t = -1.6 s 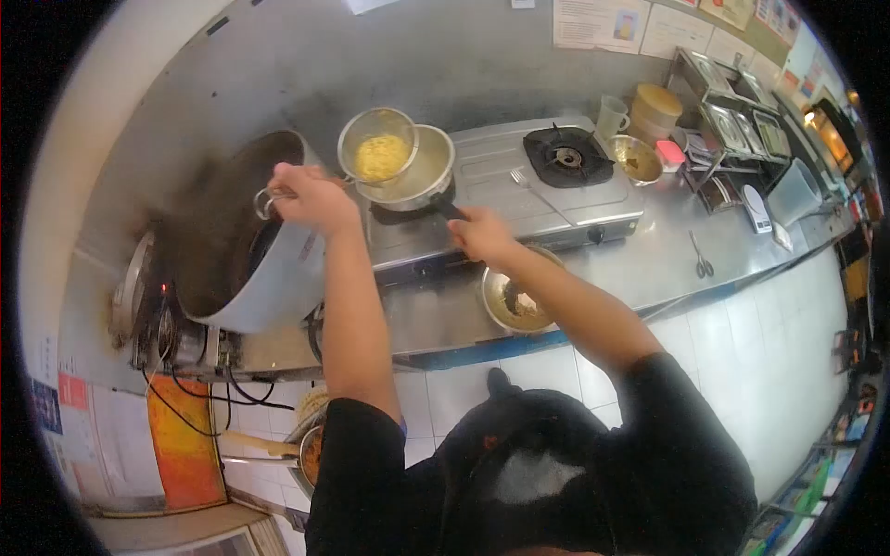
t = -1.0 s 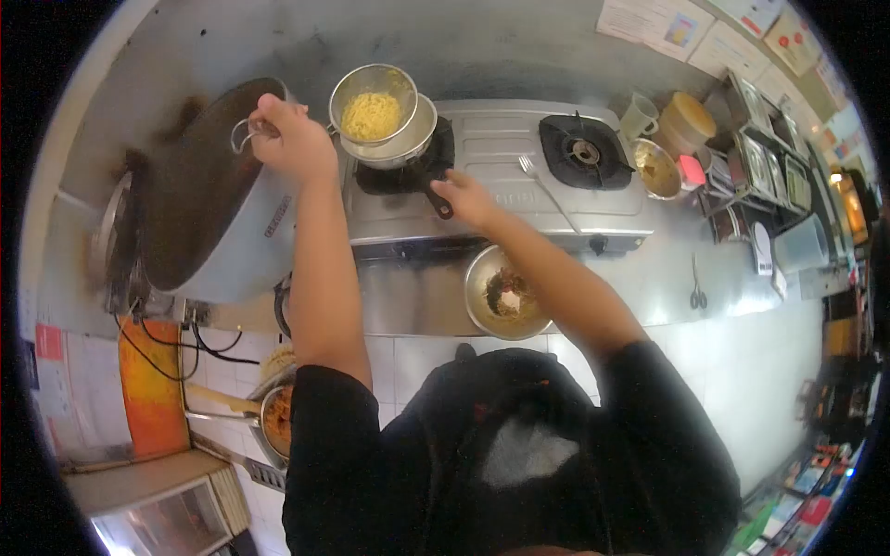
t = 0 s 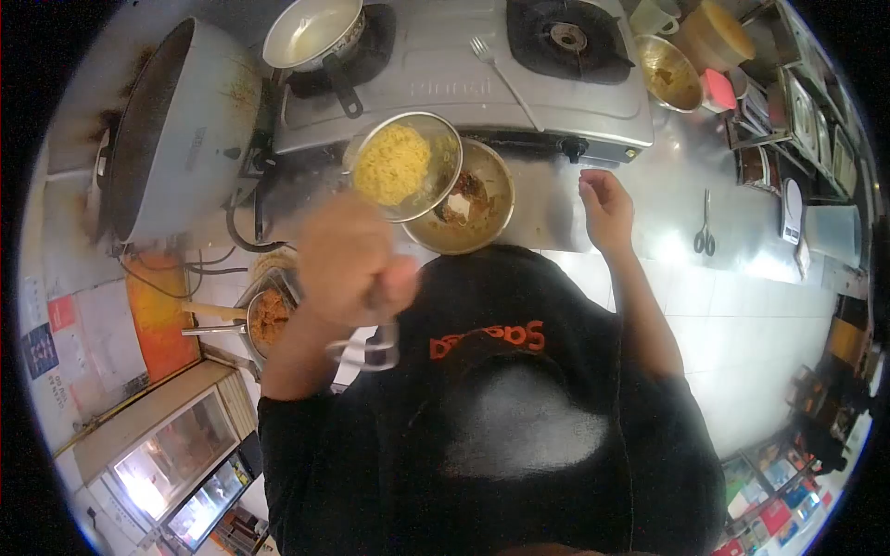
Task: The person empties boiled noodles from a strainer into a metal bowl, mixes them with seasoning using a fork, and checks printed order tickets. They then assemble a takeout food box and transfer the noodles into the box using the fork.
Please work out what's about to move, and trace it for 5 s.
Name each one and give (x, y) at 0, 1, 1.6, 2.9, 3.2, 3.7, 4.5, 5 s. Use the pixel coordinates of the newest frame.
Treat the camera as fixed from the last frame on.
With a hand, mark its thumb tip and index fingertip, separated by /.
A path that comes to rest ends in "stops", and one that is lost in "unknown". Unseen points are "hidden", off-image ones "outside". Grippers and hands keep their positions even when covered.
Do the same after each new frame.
mesh noodle strainer with wooden handle: (403, 167) (420, 190) (400, 189) (230, 30) (276, 21) (312, 23) (302, 55) (302, 55)
metal fork: (506, 82) (506, 82) (506, 82) (506, 82) (506, 82) (506, 82) (500, 74) (498, 128)
boiled yellow noodles: (392, 164) (444, 193) (453, 207) stops
left hand: (429, 261)/(386, 265) (556, 236)/(546, 234) (543, 227)/(538, 222) (126, 167)/(142, 155) (205, 92)/(221, 84) (309, 102)/(291, 100) (354, 155)/(311, 111) (335, 208)/(325, 197)
right hand: (583, 184)/(583, 177) (574, 214)/(574, 207) (585, 195)/(570, 193) (601, 209)/(590, 211) (582, 213)/(574, 215) (559, 162)/(558, 162) (530, 116)/(523, 96) (543, 126)/(542, 127)

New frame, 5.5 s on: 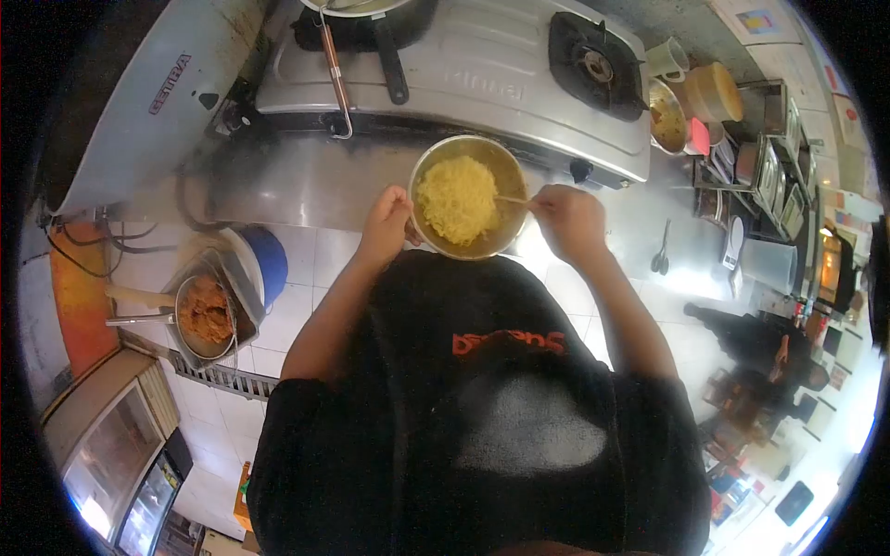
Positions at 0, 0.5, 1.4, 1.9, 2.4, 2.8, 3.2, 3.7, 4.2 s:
metal mixing bowl: (469, 197) (489, 202) (491, 202) (487, 203) (486, 201) (494, 200) stops
metal fork: (515, 200) hidden hidden hidden (549, 199) (530, 217) hidden hidden hidden
boiled yellow noodles: (458, 199) (482, 200) (475, 207) (475, 208) (481, 206) (478, 199) (486, 202) stops
left hand: (408, 201)/(410, 207) (431, 207)/(433, 211) (434, 206)/(436, 213) (431, 201)/(435, 206) (430, 201)/(434, 208) (439, 204)/(441, 210) (441, 205)/(443, 212) (442, 207)/(445, 215) (443, 199)/(445, 207)
right hand: (535, 206)/(539, 208) (521, 216)/(526, 216) (539, 236)/(545, 237) (545, 226)/(544, 221) (576, 208)/(576, 207) (544, 225)/(547, 227) (552, 223)/(552, 220) (553, 222)/(554, 220) (553, 237)/(549, 232)

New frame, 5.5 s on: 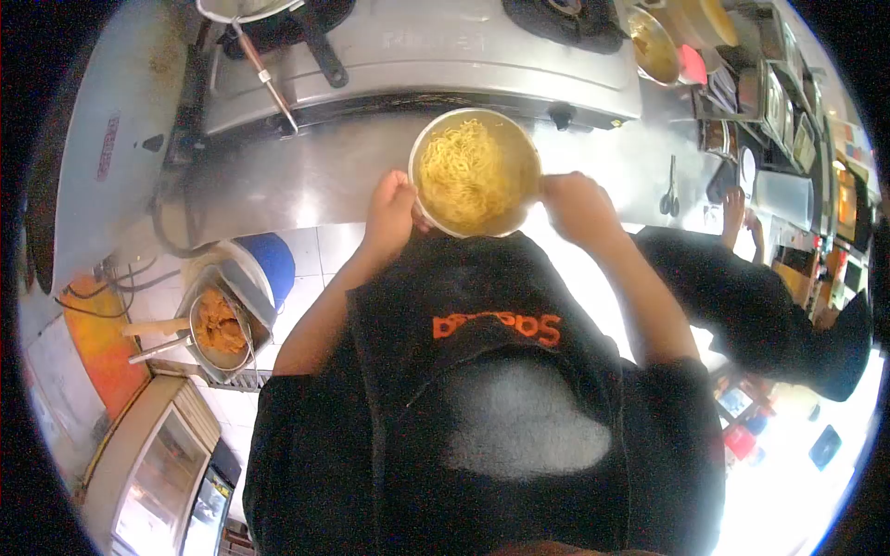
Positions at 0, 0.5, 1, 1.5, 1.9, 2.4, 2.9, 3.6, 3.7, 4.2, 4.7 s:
metal fork: hidden hidden hidden (519, 162) (519, 168) (561, 209) (556, 165) (530, 176) hidden hidden hidden
boiled yellow noodles: (463, 170) (501, 177) (506, 186) (481, 160) (498, 163) (485, 163) (478, 164) (474, 174) (473, 174) (482, 165) (469, 169)
left hand: (410, 184)/(415, 189) (423, 177)/(420, 183) (426, 182)/(423, 186) (424, 182)/(430, 184) (427, 175)/(425, 180) (420, 179)/(422, 183) (417, 178)/(421, 187) (415, 176)/(419, 185) (419, 177)/(422, 184) (425, 173)/(430, 180) (412, 153)/(418, 162)
right hand: (549, 196)/(547, 199) (558, 218)/(554, 212) (550, 239)/(550, 238) (539, 197)/(537, 187) (544, 189)/(539, 177) (594, 232)/(595, 229) (587, 189)/(585, 188) (556, 192)/(560, 194) (538, 198)/(543, 198) (540, 192)/(542, 193) (570, 188)/(568, 184)

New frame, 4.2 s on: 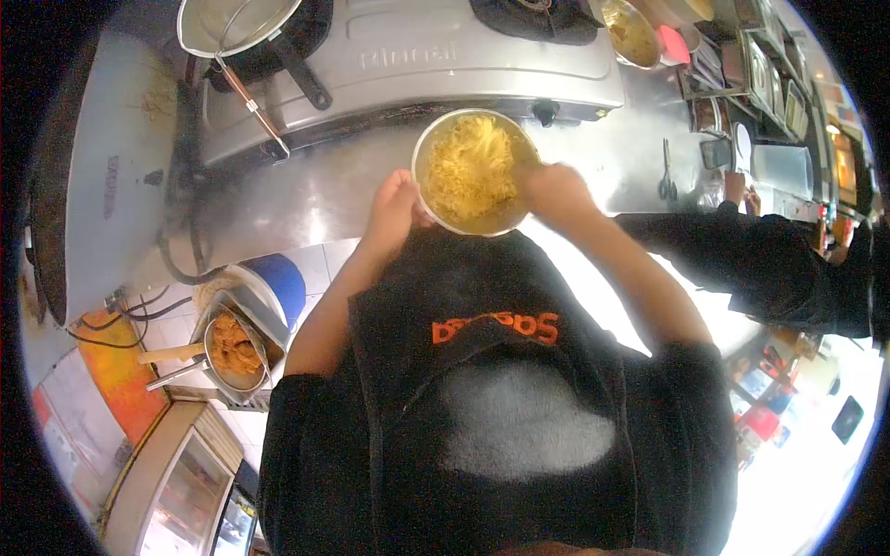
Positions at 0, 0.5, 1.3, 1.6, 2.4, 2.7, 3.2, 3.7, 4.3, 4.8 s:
metal mixing bowl: (476, 172) (461, 172) (465, 180) (456, 182) (463, 173) (469, 172) (468, 179) (471, 178) (473, 175) (478, 175)
metal fork: hidden hidden hidden hidden hidden hidden (512, 184) (492, 171) (504, 184) (517, 196)
boiled yellow noodles: (470, 170) (456, 175) (452, 185) (448, 185) (461, 167) (464, 166) (456, 184) (447, 182) (463, 177) (471, 163)
left hand: (415, 183)/(421, 189) (400, 165)/(407, 173) (400, 164)/(405, 170) (397, 162)/(402, 170) (399, 185)/(403, 191) (407, 188)/(412, 194) (408, 191)/(414, 195) (411, 195)/(417, 203) (414, 197)/(417, 204) (409, 181)/(422, 196)
right hand: (529, 190)/(532, 191) (556, 183)/(556, 179) (515, 147)/(501, 139) (545, 198)/(545, 198) (516, 187)/(517, 186) (513, 201)/(515, 198) (539, 191)/(535, 185) (512, 189)/(516, 191) (531, 202)/(536, 199) (553, 207)/(559, 208)

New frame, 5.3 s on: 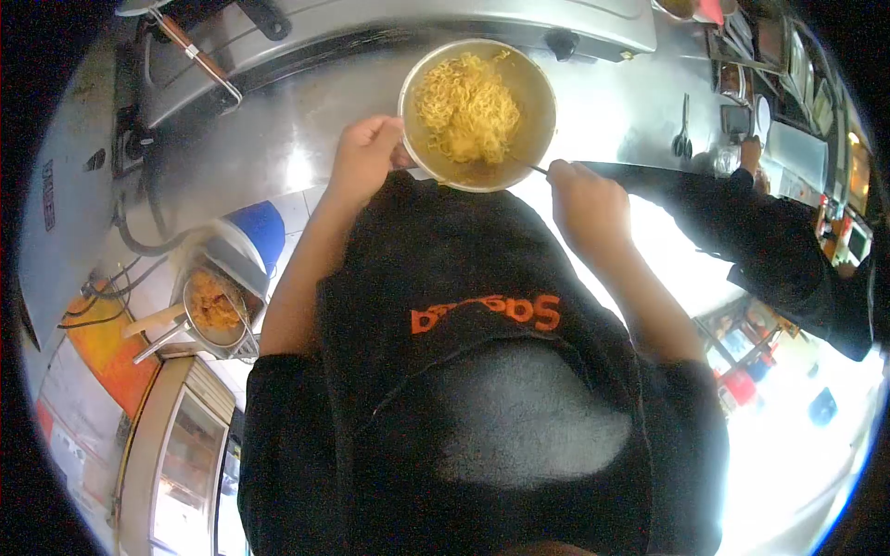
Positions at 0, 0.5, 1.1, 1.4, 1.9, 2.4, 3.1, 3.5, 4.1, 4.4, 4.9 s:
metal mixing bowl: (477, 115) (473, 113) (465, 118) (471, 117) (483, 131) (464, 113) (442, 111) (464, 106) (466, 105) (462, 111) (469, 107)
metal fork: (524, 163) (524, 169) (539, 147) (508, 149) (525, 142) (540, 137) (551, 93) (520, 115) (521, 80) (511, 96) (498, 116)
boiled yellow noodles: (467, 108) (464, 106) (469, 108) (467, 111) (480, 119) (458, 103) (433, 104) (451, 103) (458, 108) (448, 117) (450, 100)
left hand: (397, 120)/(407, 135) (397, 121)/(408, 138) (385, 132)/(391, 151) (407, 159)/(417, 175) (425, 174)/(432, 188) (410, 165)/(421, 177) (378, 151)/(385, 167) (397, 144)/(395, 167) (386, 119)/(390, 135) (380, 120)/(388, 133) (357, 212)/(359, 187)
right hand: (559, 180)/(563, 182) (560, 195)/(553, 184) (566, 174)/(569, 172) (538, 198)/(537, 200) (576, 186)/(571, 179) (589, 167)/(578, 155) (605, 145)/(595, 124) (543, 126)/(537, 124) (556, 85)/(549, 70) (566, 138)/(560, 131) (535, 135)/(530, 133)

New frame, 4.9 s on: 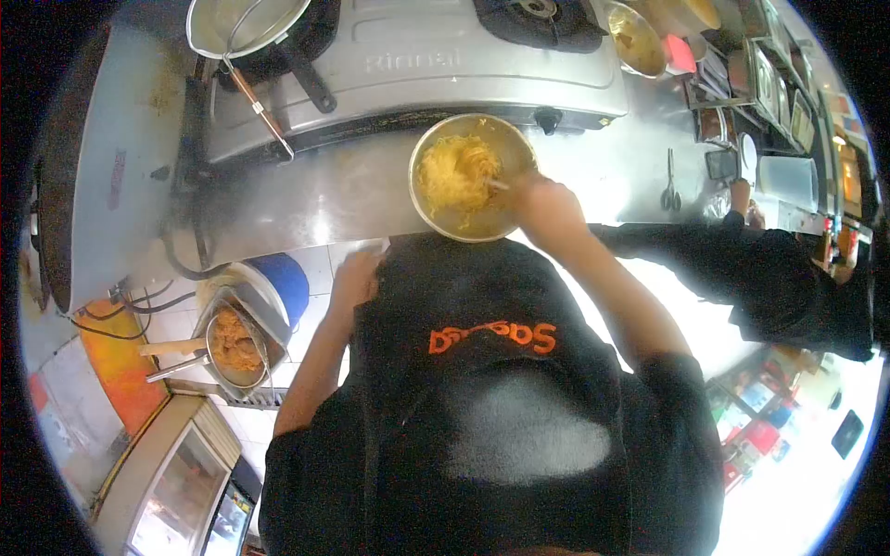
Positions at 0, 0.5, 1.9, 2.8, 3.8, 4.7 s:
metal fork: (496, 185) (517, 172) (531, 189) hidden hidden (524, 143)
boiled yellow noodles: (458, 172) (472, 171) (480, 188) (485, 173) (476, 161) (467, 185)
left hand: (380, 264)/(384, 244) (309, 332)/(310, 308) (427, 177)/(428, 184) (427, 191)/(429, 199) (423, 196)/(429, 203) (417, 191)/(423, 200)
right hand: (526, 199)/(523, 198) (549, 181)/(548, 177) (550, 196)/(554, 194) (560, 194)/(561, 195) (543, 194)/(543, 196) (552, 152)/(553, 156)

